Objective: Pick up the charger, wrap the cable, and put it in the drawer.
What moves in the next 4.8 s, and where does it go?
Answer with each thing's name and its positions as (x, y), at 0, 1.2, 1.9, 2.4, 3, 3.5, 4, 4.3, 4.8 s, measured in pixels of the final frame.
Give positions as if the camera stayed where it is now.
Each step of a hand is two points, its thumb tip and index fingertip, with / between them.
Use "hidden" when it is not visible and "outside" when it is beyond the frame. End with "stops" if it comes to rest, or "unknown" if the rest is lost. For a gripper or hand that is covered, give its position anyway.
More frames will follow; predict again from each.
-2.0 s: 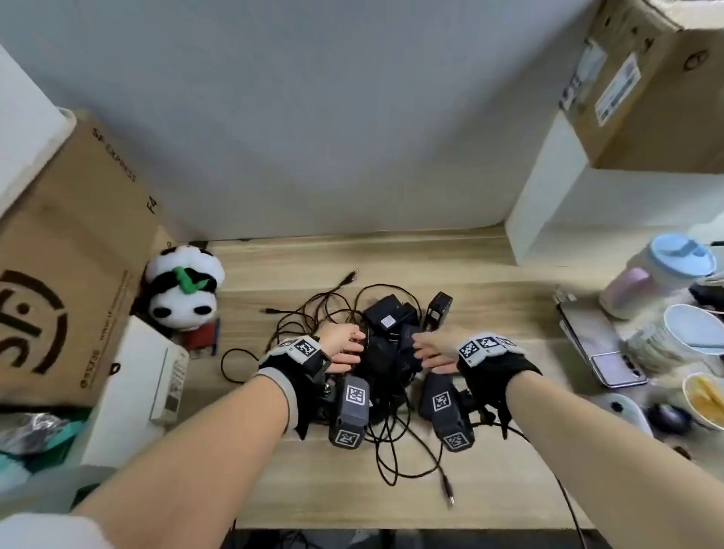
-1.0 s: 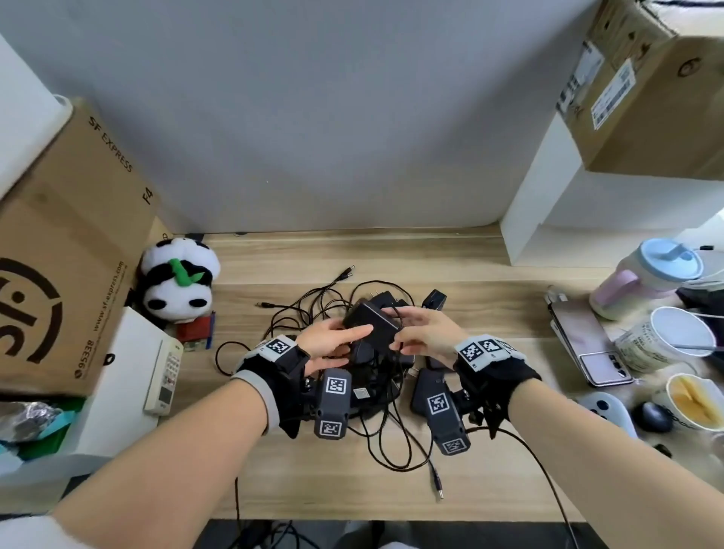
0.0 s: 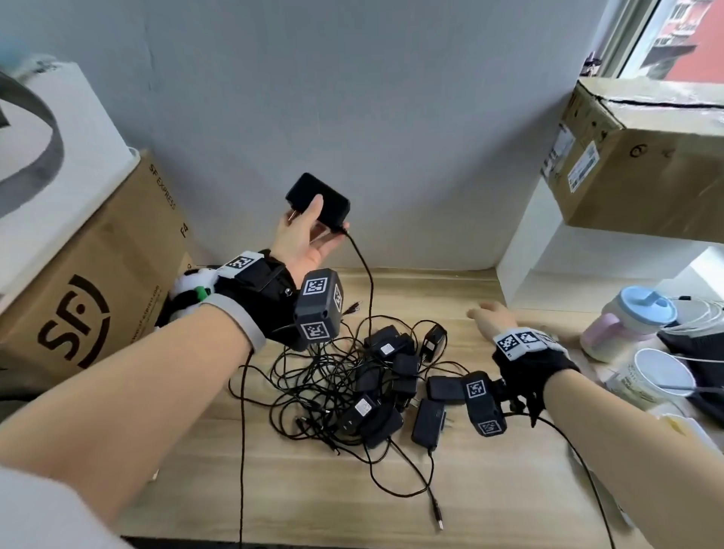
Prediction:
black charger with cable: (318, 201) (302, 323) (333, 309) (358, 282) (379, 276) (390, 275) (385, 258) (367, 250) (388, 306)
left hand: (323, 204)/(317, 204) (312, 302)/(297, 329) (343, 295)/(333, 312) (359, 288)/(362, 293) (375, 272)/(367, 274) (370, 276)/(399, 300) (382, 264)/(388, 277) (361, 256)/(366, 257) (383, 292)/(381, 287)
right hand: (468, 313)/(476, 306) (497, 202)/(498, 206) (465, 147)/(468, 145) (418, 320)/(398, 312) (388, 282)/(382, 283) (391, 293)/(372, 270) (381, 307)/(371, 283) (385, 319)/(392, 338) (426, 263)/(422, 279)

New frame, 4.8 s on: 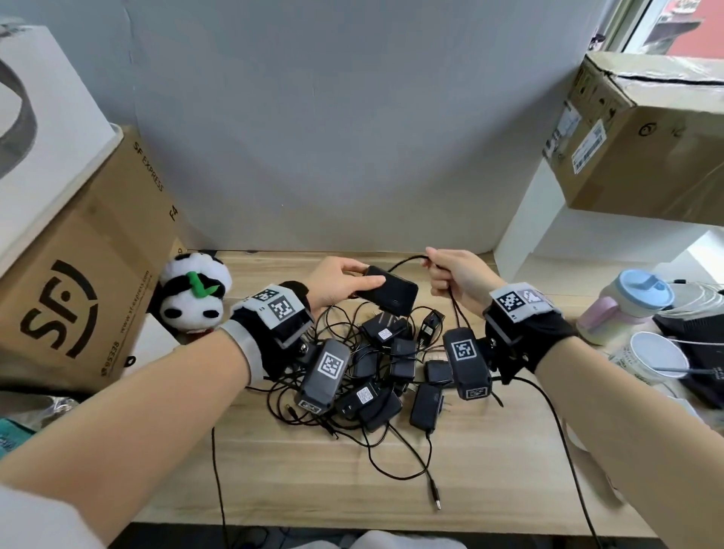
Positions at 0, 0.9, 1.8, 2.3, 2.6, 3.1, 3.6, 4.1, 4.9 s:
black charger with cable: (388, 291) (393, 313) (386, 289) (364, 276) (380, 282) (357, 278) (394, 334) (389, 334) (379, 312)
left hand: (383, 277)/(380, 272) (393, 293)/(396, 293) (377, 276)/(384, 286) (353, 271)/(359, 277) (369, 270)/(379, 285) (348, 274)/(353, 283) (388, 325)/(388, 324) (391, 337)/(398, 313) (381, 311)/(369, 309)
right hand: (427, 247)/(424, 263) (407, 289)/(424, 308) (407, 298)/(417, 317) (400, 302)/(405, 325) (404, 309)/(421, 331) (395, 312)/(403, 334) (405, 292)/(414, 314) (400, 291)/(402, 293) (425, 272)/(410, 272)

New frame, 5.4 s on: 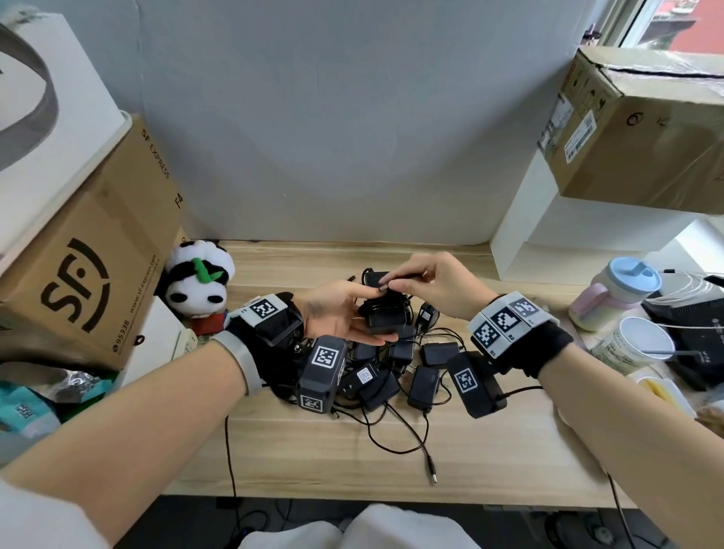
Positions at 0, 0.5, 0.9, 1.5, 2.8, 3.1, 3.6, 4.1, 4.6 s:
black charger with cable: (384, 302) (384, 297) (389, 309) (381, 307) (369, 302) (368, 303) (368, 293) (367, 307) (393, 326)
left hand: (387, 294)/(395, 306) (381, 305)/(381, 308) (386, 314)/(387, 319) (377, 301)/(382, 305) (368, 292)/(383, 296) (381, 300)/(388, 296) (365, 271)/(388, 279) (387, 305)/(394, 302) (398, 325)/(400, 329)
right hand: (390, 281)/(380, 280) (397, 284)/(393, 288) (398, 297)/(392, 300) (386, 292)/(378, 288) (377, 292)/(378, 298) (378, 297)/(379, 300) (366, 293)/(380, 294) (381, 303)/(367, 292) (397, 309)/(395, 306)

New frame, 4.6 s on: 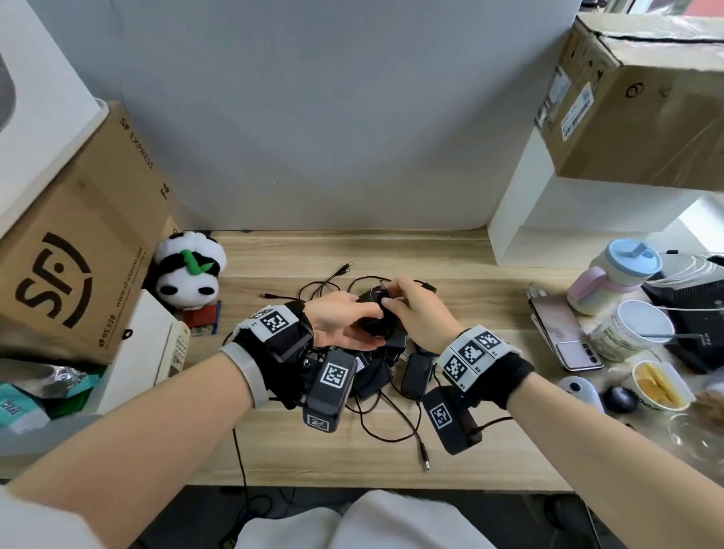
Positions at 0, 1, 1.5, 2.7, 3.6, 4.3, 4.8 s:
black charger with cable: (380, 315) (408, 325) (476, 384) (549, 430) (615, 543) outside outside
wood-front desk drawer: hidden hidden hidden (525, 485) (536, 541) outside outside
left hand: (384, 314)/(387, 317) (395, 319)/(396, 321) (462, 371)/(466, 381) (530, 431)/(534, 429) (590, 536)/(588, 529) outside (515, 539)/(516, 544)
right hand: (384, 297)/(382, 294) (416, 294)/(422, 293) (491, 347)/(492, 344) (521, 501)/(542, 487) outside outside outside

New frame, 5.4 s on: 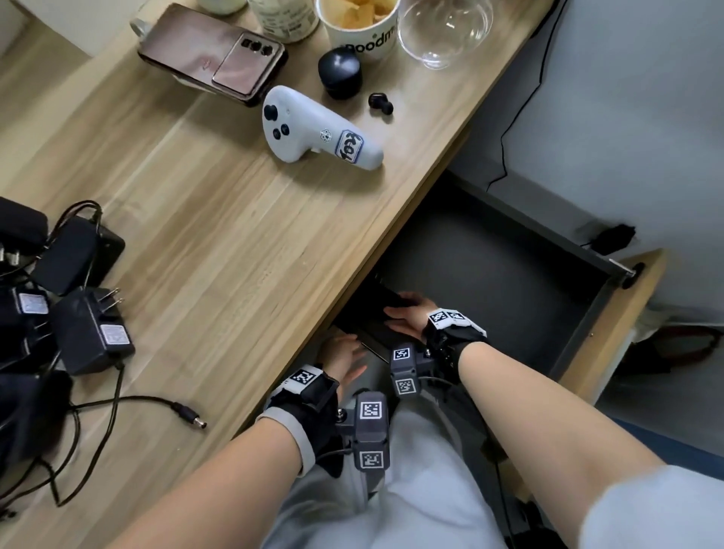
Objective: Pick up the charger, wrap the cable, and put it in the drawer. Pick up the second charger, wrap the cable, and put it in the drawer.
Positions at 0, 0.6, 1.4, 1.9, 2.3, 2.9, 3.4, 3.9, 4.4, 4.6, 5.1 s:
left hand: (355, 344)/(364, 339) (408, 367)/(423, 360) outside outside outside outside unknown
right hand: (385, 316)/(391, 298) (466, 330)/(455, 330) (103, 281)/(132, 287) outside/(23, 300) outside outside unknown

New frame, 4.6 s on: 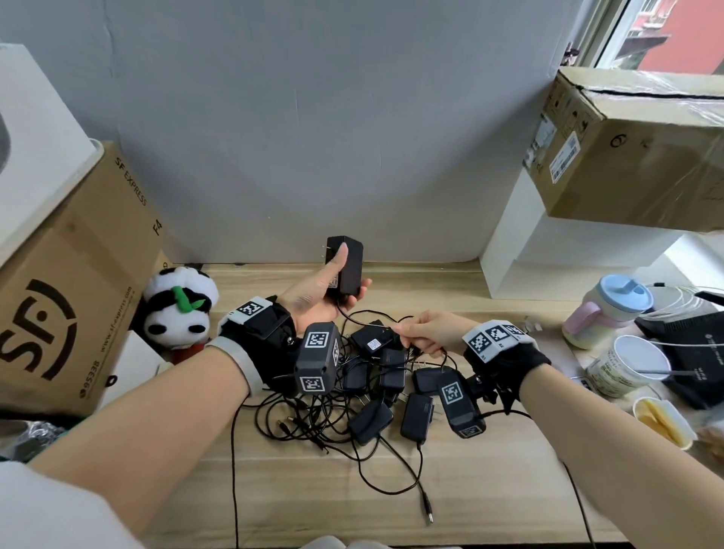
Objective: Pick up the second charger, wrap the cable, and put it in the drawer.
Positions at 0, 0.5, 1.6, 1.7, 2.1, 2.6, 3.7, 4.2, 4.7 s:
black charger with cable: (344, 267) (359, 281) (378, 305) (369, 295) (370, 286) (381, 325) (371, 314) (355, 272) (352, 289)
left hand: (349, 246)/(362, 265) (371, 277)/(363, 291) (377, 302)/(365, 291) (372, 294)/(363, 289) (359, 285)/(354, 289) (375, 316)/(380, 310) (362, 306)/(372, 292) (338, 268)/(354, 264) (342, 277)/(339, 277)
right hand: (391, 327)/(408, 345) (385, 324)/(399, 340) (397, 273)/(403, 289) (391, 281)/(397, 299) (396, 305)/(398, 325) (400, 275)/(408, 293) (384, 274)/(384, 292) (385, 301)/(393, 321) (377, 294)/(372, 314)

